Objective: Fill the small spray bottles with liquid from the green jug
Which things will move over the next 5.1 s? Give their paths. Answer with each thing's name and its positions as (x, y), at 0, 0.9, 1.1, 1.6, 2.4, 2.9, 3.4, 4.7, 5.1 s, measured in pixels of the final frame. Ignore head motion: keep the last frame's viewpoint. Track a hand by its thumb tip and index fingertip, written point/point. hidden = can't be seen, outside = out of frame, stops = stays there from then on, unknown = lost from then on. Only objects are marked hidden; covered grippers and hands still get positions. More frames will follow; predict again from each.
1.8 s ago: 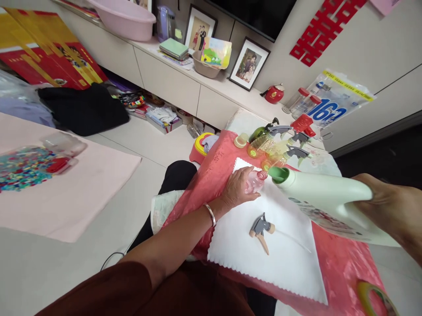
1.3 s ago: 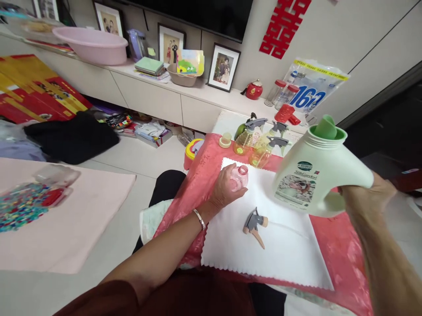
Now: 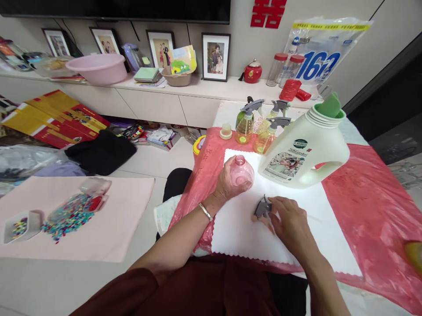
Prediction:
pink spray bottle: (240, 173) (247, 177) (247, 177) (247, 176) (245, 180) (242, 180) (242, 180) hidden (244, 186)
grey spray head with peach trigger: (263, 209) (315, 177) (350, 155) (268, 156) (255, 162) (254, 165) stops
left hand: (251, 183)/(235, 157) (257, 191)/(247, 161) (256, 191)/(247, 161) (256, 190)/(248, 162) (254, 188)/(247, 161) (247, 193)/(246, 162) (248, 171)/(250, 163) unknown

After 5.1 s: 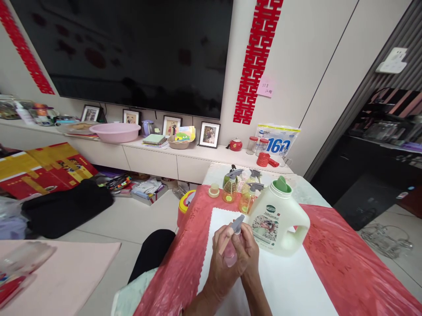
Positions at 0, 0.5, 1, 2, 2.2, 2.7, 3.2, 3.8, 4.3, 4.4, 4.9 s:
pink spray bottle: (230, 253) (230, 252) (229, 250) (228, 248) (228, 246) (228, 247) (228, 248) (229, 245) (235, 257) (242, 261) (269, 289)
grey spray head with peach trigger: (236, 226) (236, 225) (235, 223) (235, 223) (236, 223) (236, 224) (237, 224) (238, 223) (249, 232) (257, 231) (289, 257)
left hand: (243, 252)/(234, 229) (243, 257)/(229, 229) (239, 254)/(229, 227) (234, 249)/(228, 227) (233, 249)/(229, 228) (235, 250)/(230, 226) (236, 248)/(231, 227) (241, 261)/(221, 228) (245, 279)/(225, 233) (250, 294)/(230, 234) outside/(252, 259)
right hand: (235, 233)/(233, 226) (234, 232)/(232, 231) (233, 235)/(234, 225) (235, 235)/(232, 224) (234, 235)/(233, 226) (234, 235)/(234, 225) (231, 234)/(235, 228) (232, 236)/(235, 227) (234, 270)/(241, 241) (239, 273)/(248, 245) (269, 307)/(273, 269)

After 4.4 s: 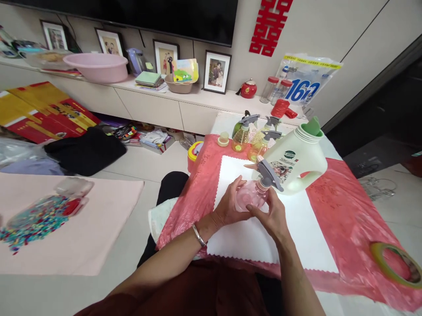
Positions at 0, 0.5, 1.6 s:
pink spray bottle: (251, 196) (272, 214) (278, 221)
grey spray head with peach trigger: (268, 175) (295, 195) (296, 205)
left hand: (255, 216)/(240, 176) (258, 232)/(259, 195) (252, 232)/(258, 199)
right hand: (248, 204)/(256, 185) (271, 225)/(278, 202) (272, 218)/(289, 205)

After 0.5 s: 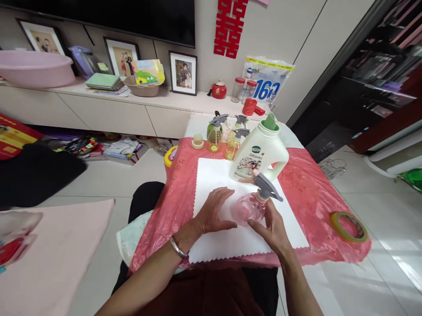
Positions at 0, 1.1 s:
grey spray head with peach trigger: (266, 187) (267, 196)
right hand: (248, 219)/(252, 196) (248, 213)/(261, 197)

